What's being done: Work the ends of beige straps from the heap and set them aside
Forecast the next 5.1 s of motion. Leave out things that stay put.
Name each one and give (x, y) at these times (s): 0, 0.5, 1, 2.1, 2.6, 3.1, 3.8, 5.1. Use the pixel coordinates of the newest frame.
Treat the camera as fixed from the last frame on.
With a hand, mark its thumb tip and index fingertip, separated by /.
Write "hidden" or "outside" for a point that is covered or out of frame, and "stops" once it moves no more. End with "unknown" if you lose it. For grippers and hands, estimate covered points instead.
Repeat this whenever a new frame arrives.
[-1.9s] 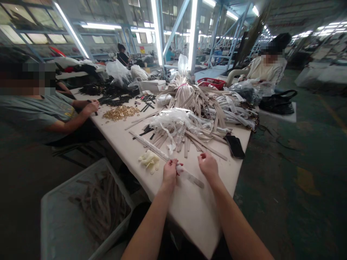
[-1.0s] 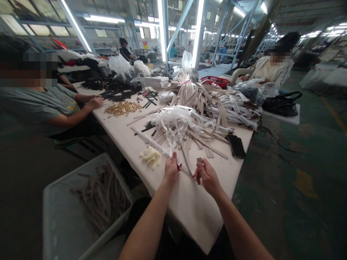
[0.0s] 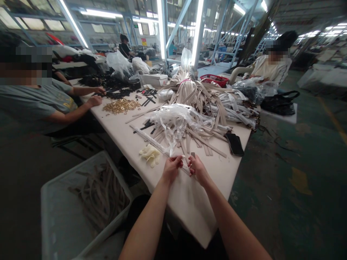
beige strap: (190, 168) (191, 171) (192, 168) (195, 173) (196, 173) (197, 170) (197, 170) (199, 173)
clear plastic sleeve: (172, 143) (172, 144) (171, 145) (176, 143) (174, 129) (177, 132) (171, 141) (165, 148)
left hand: (182, 157)/(184, 159) (183, 158)/(184, 161) (182, 159)/(182, 161) (181, 151)/(185, 152) (158, 96)/(156, 99) (164, 123)/(164, 128) (175, 145)/(177, 146) (141, 121)/(141, 121)
right hand: (191, 157)/(188, 161) (184, 164)/(184, 173) (187, 167)/(186, 175) (193, 172)/(193, 175) (202, 168)/(200, 172) (200, 166)/(199, 169) (194, 177)/(193, 177) (204, 171)/(202, 175)

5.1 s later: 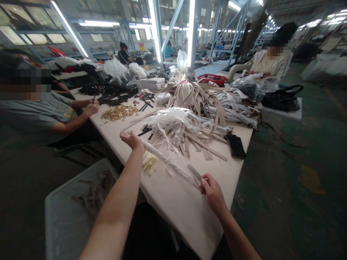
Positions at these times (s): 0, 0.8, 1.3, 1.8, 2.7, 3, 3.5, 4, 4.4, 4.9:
beige strap: (197, 182) (190, 190) (190, 189) (191, 186) (191, 182) (192, 183) (195, 181) (193, 176) (191, 171) (184, 167)
clear plastic sleeve: (162, 155) (160, 164) (162, 159) (165, 161) (160, 160) (160, 157) (163, 158) (165, 160) (162, 160) (164, 155)
left hand: (135, 129)/(136, 129) (178, 165)/(180, 169) (181, 163)/(185, 167) (186, 163)/(189, 168) (195, 169)/(203, 174) (196, 168)/(205, 171) (200, 169)/(203, 164) (199, 166)/(207, 171) (202, 168)/(209, 175) (197, 163)/(202, 168)
right hand: (203, 179)/(201, 183) (189, 181)/(186, 189) (190, 181)/(189, 188) (192, 179)/(191, 187) (196, 178)/(192, 181) (199, 177)/(196, 181) (202, 179)/(200, 185) (204, 176)/(197, 172) (204, 177)/(198, 173) (205, 180)/(200, 183)

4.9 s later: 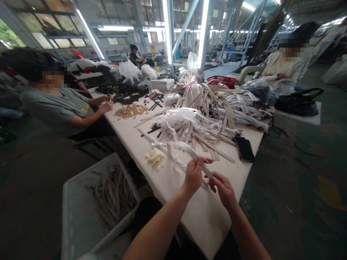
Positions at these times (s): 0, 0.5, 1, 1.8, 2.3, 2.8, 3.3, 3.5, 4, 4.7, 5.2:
beige strap: (196, 157) (192, 158) (187, 157) (176, 154) (170, 155) (165, 151) (166, 153) (164, 148) stops
clear plastic sleeve: (178, 146) (178, 151) (176, 153) (173, 153) (168, 153) (165, 151) (166, 153) (164, 148) stops
left hand: (205, 159)/(210, 165) (205, 164)/(211, 172) (209, 169)/(213, 166) (195, 162)/(202, 167) (192, 163)/(199, 166) (190, 165)/(194, 166) (188, 175)/(191, 168) (183, 178)/(190, 175) (187, 172)/(188, 164) (189, 162)/(189, 161) (190, 161)/(192, 163)
right hand: (213, 177)/(207, 180) (211, 177)/(209, 183) (211, 178)/(207, 182) (203, 174)/(202, 182) (200, 174)/(197, 176) (194, 170)/(194, 174) (188, 172)/(190, 180) (198, 164)/(198, 167) (188, 160)/(189, 162) (188, 162)/(187, 164) (191, 163)/(192, 169)

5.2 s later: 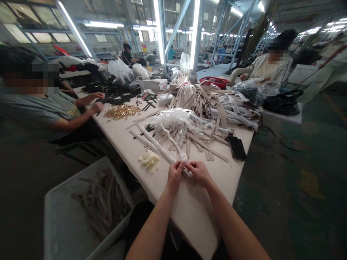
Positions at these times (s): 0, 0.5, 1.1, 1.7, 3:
clear plastic sleeve: (175, 143) (173, 143) (170, 143) (173, 153) (172, 153)
beige strap: (188, 146) (187, 144) (186, 145) (190, 176) (194, 175)
left hand: (185, 163)/(187, 165) (183, 161)/(184, 163) (178, 161)/(181, 164) (189, 172)/(192, 169) (179, 153)/(181, 154)
right hand: (186, 165)/(187, 172) (188, 154)/(191, 152) (187, 156)/(185, 153) (192, 176)/(189, 175) (196, 190)/(196, 199)

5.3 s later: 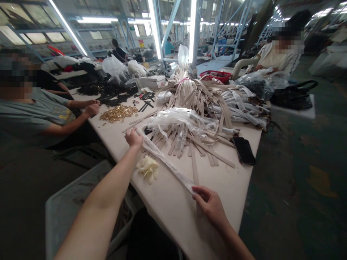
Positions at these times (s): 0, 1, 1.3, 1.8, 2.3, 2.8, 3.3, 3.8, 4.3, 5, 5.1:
clear plastic sleeve: (164, 160) (165, 170) (163, 166) (158, 164) (157, 162) (157, 162) (155, 165) (159, 168) (161, 170) (159, 165) (156, 163)
beige strap: (195, 173) (198, 192) (199, 189) (197, 185) (204, 190) (204, 190) (204, 189) (205, 189) (206, 188) (205, 189) (204, 192)
right hand: (194, 195)/(192, 190) (189, 197)/(189, 200) (193, 190)/(196, 193) (199, 189)/(192, 184) (197, 194)/(196, 208) (193, 197)/(195, 208) (194, 195)/(195, 205) (197, 192)/(196, 201) (196, 189)/(197, 197) stops

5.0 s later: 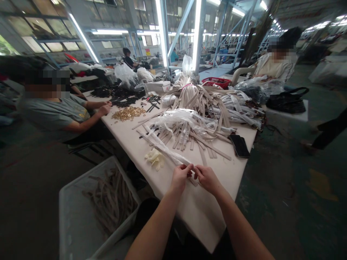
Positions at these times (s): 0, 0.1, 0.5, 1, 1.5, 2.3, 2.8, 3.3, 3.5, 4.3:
clear plastic sleeve: (166, 151) (164, 149) (163, 148) (161, 146) (159, 144) (161, 146) (161, 147) (162, 148) (161, 148) (159, 145)
beige strap: (203, 170) (202, 172) (200, 173) (192, 170) (181, 165) (171, 157) (167, 153) (164, 150) (162, 149) (159, 145)
left hand: (192, 164)/(190, 168) (189, 163)/(188, 166) (187, 161)/(186, 165) (186, 161)/(186, 164) (178, 157)/(182, 160) (177, 159)/(182, 162) (178, 161)/(183, 165) (183, 163)/(189, 168) (183, 164)/(188, 171) (171, 165)/(171, 163)
right hand: (196, 169)/(195, 177) (197, 170)/(196, 176) (196, 170)/(197, 178) (195, 171)/(195, 180) (194, 174)/(194, 183) (190, 175)/(190, 183) (190, 176)/(189, 183) (186, 171)/(184, 179) (186, 171)/(185, 179) (174, 164)/(176, 164)

